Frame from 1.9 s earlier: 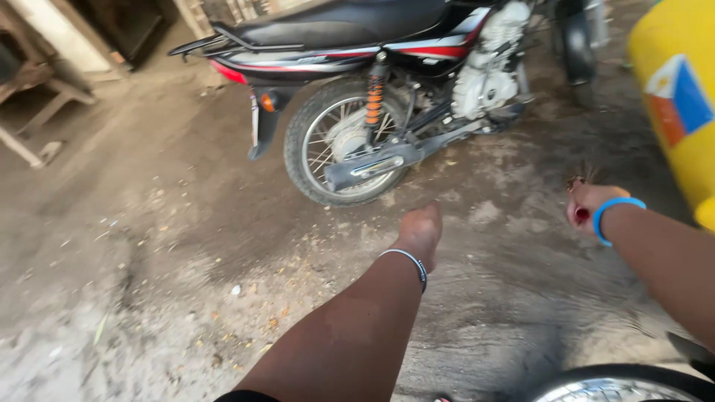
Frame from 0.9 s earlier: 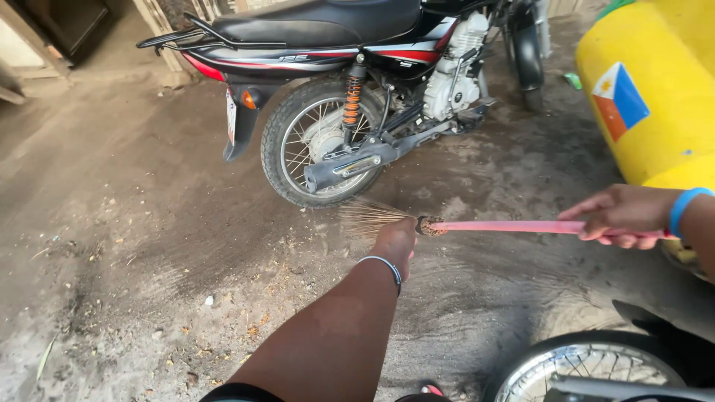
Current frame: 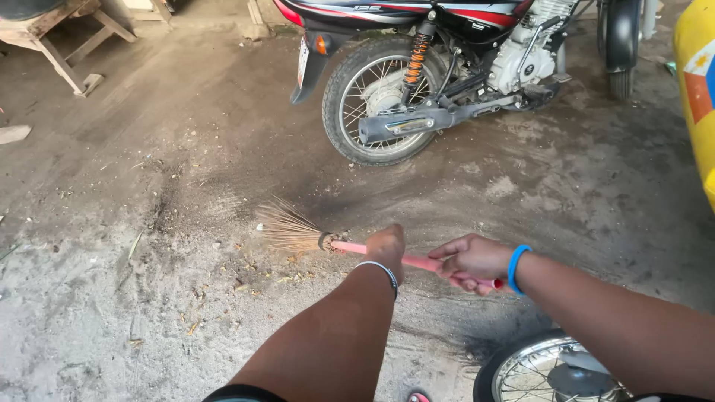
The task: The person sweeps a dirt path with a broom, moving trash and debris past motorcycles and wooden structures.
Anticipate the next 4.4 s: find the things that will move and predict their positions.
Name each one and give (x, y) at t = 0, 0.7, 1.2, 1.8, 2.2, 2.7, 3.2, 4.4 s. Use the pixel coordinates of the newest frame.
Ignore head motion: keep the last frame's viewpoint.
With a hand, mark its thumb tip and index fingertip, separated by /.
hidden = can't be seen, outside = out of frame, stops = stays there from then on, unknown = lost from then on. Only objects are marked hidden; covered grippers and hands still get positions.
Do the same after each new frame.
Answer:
stick broom with pink handle: (357, 248) (330, 229) (350, 243) (208, 325) (79, 359) (268, 373) outside outside
left hand: (401, 234)/(401, 248) (252, 266)/(261, 280) (294, 249)/(308, 257) (191, 302)/(208, 309) (158, 337)/(153, 353) (287, 383)/(281, 397) outside outside
right hand: (444, 275)/(429, 256) (347, 238)/(349, 239) (399, 262)/(399, 249) (223, 333)/(225, 334) (146, 391)/(131, 400) outside outside outside

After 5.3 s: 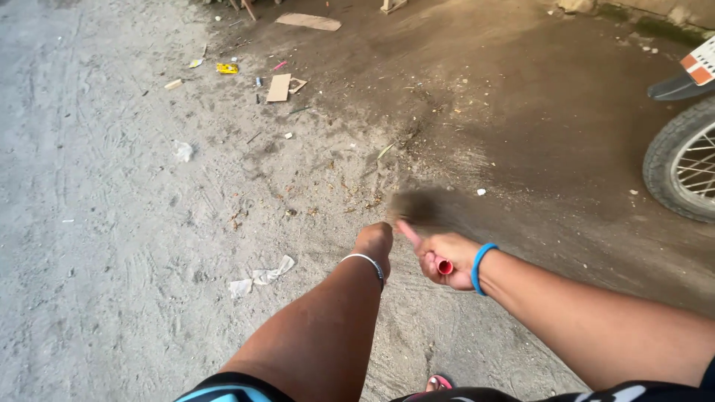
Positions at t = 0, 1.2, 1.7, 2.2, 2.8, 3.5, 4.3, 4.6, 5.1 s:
stick broom with pink handle: (411, 236) (394, 193) (367, 180) (204, 196) (266, 183) (313, 114) (297, 102) (401, 88) (368, 121)
left hand: (402, 228)/(402, 234) (410, 197)/(410, 206) (371, 196)/(361, 203) (227, 207)/(229, 209) (264, 179)/(266, 196) (315, 129)/(318, 136) (334, 121)/(342, 129) (385, 92)/(383, 111) (343, 119)/(340, 136)
right hand: (418, 254)/(420, 251) (435, 212)/(424, 211) (356, 200)/(353, 199) (215, 203)/(217, 207) (251, 194)/(248, 200) (310, 141)/(306, 141) (335, 124)/(327, 126) (403, 110)/(397, 115) (379, 142)/(384, 136)

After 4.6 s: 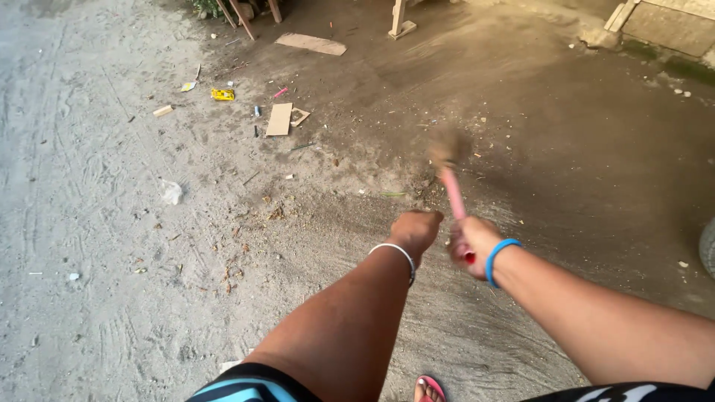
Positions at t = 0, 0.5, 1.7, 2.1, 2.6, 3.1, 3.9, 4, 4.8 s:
stick broom with pink handle: (454, 194) (405, 224) (258, 135) (331, 134) (309, 114) (479, 87) (417, 61) (441, 58) (426, 82)
left hand: (441, 214)/(433, 228) (377, 230)/(369, 244) (303, 160)/(304, 163) (330, 157)/(330, 167) (346, 123)/(352, 125) (427, 71)/(420, 91) (431, 91)/(434, 101) (438, 84)/(441, 96) (405, 78)/(408, 91)
right hand: (457, 222)/(449, 229) (420, 252)/(428, 246) (302, 173)/(301, 176) (320, 163)/(315, 165) (351, 133)/(359, 131) (461, 107)/(466, 105) (464, 89)/(453, 93) (474, 89)/(468, 92) (446, 98)/(450, 94)

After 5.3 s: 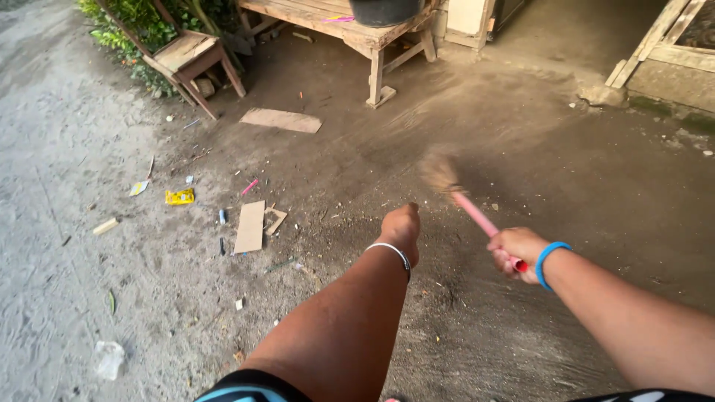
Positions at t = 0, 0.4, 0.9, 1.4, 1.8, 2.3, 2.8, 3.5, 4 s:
stick broom with pink handle: (471, 210) (527, 206) (419, 180) (508, 176) (341, 197) (310, 206) (99, 317) (198, 242) (100, 197)
small rectangular cardboard sheet: (250, 227) (250, 227) (250, 227) (250, 227) (250, 227) (250, 227) (250, 227) (250, 227) (65, 183)
cardboard scrap with hole: (275, 220) (275, 220) (275, 220) (275, 220) (282, 189) (101, 227) stops
left hand: (415, 204)/(410, 220) (402, 198)/(398, 215) (424, 179)/(422, 192) (393, 198)/(396, 207) (345, 212)/(353, 221) (318, 223)/(321, 234) (136, 320)/(145, 326) (193, 257)/(198, 262) (151, 208)/(164, 215)
right hand: (488, 247)/(489, 245) (525, 223)/(523, 212) (488, 208)/(473, 200) (504, 191)/(502, 178) (373, 208)/(381, 203) (295, 239)/(290, 241) (108, 339)/(106, 343) (165, 267)/(157, 267) (142, 208)/(138, 212)

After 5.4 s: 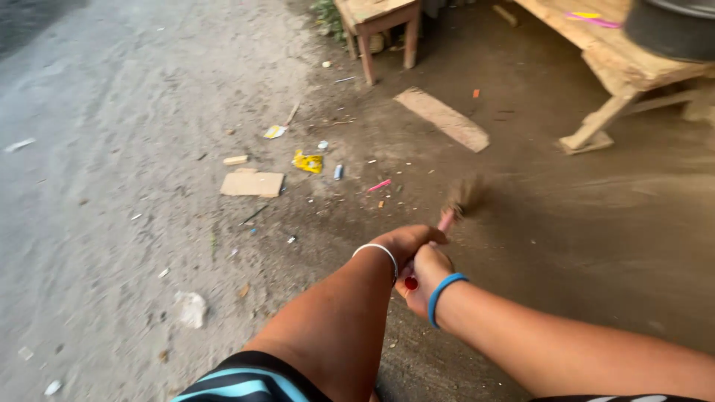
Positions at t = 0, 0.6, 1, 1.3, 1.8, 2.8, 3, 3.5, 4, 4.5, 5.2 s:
stick broom with pink handle: (446, 222) (255, 181) (347, 169) (309, 169) (326, 108) (320, 55) (392, 64) (405, 103) (292, 61) (355, 234) (401, 156)
small pink plastic strip: (379, 185) (379, 185) (379, 185) (296, 135) (286, 146) (277, 156) stops
left hand: (444, 239)/(439, 257) (301, 201)/(307, 206) (341, 194)/(345, 205) (318, 180)/(324, 188) (335, 136)/(338, 146) (335, 78)/(339, 80) (373, 65)/(377, 81) (374, 80)/(368, 99) (297, 93)/(297, 108) (361, 211)/(369, 210) (427, 164)/(426, 174)
right hand: (421, 243)/(407, 249) (292, 209)/(289, 209) (318, 200)/(318, 189) (307, 184)/(308, 187) (319, 135)/(317, 123) (331, 79)/(327, 82) (373, 80)/(371, 83) (383, 104)/(385, 104) (311, 74)/(313, 77) (400, 203)/(410, 192) (409, 148)/(416, 144)

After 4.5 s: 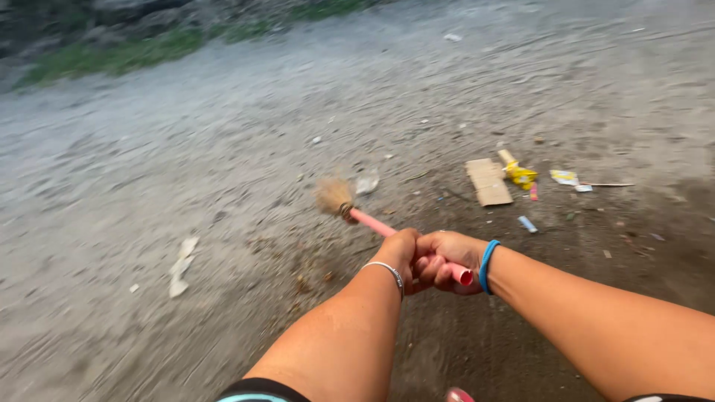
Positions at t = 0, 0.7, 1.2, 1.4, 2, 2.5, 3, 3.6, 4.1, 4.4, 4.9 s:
stick broom with pink handle: (378, 226) (513, 271) (414, 391) (461, 400) outside outside (438, 352) (341, 321) (419, 223) (412, 229) (631, 165)
small rectangular cardboard sheet: (489, 183) (489, 183) (489, 183) (489, 183) (489, 183) (489, 183) (489, 183) (489, 183) (489, 183) (489, 183) (602, 135)
yellow snack wrapper: (521, 175) (521, 175) (521, 175) (521, 175) (521, 175) (521, 175) (521, 175) (521, 175) (521, 175) (521, 175) (640, 131)
short beige strip: (506, 157) (506, 157) (506, 157) (506, 157) (506, 157) (506, 157) (506, 157) (506, 157) (506, 157) (506, 157) (592, 128)
left hand: (419, 238)/(424, 246) (500, 294)/(498, 305) (447, 351)/(444, 358) (436, 383)/(419, 401) outside outside (415, 356)/(407, 363) (335, 318)/(337, 327) (376, 255)/(381, 264) (414, 238)/(411, 247) (556, 190)/(562, 205)
right hand: (412, 252)/(424, 257) (534, 281)/(543, 287) outside (493, 377)/(494, 396) outside outside (456, 382)/(461, 380) (369, 301)/(366, 310) (428, 254)/(430, 256) (446, 233)/(451, 237) (657, 174)/(654, 179)

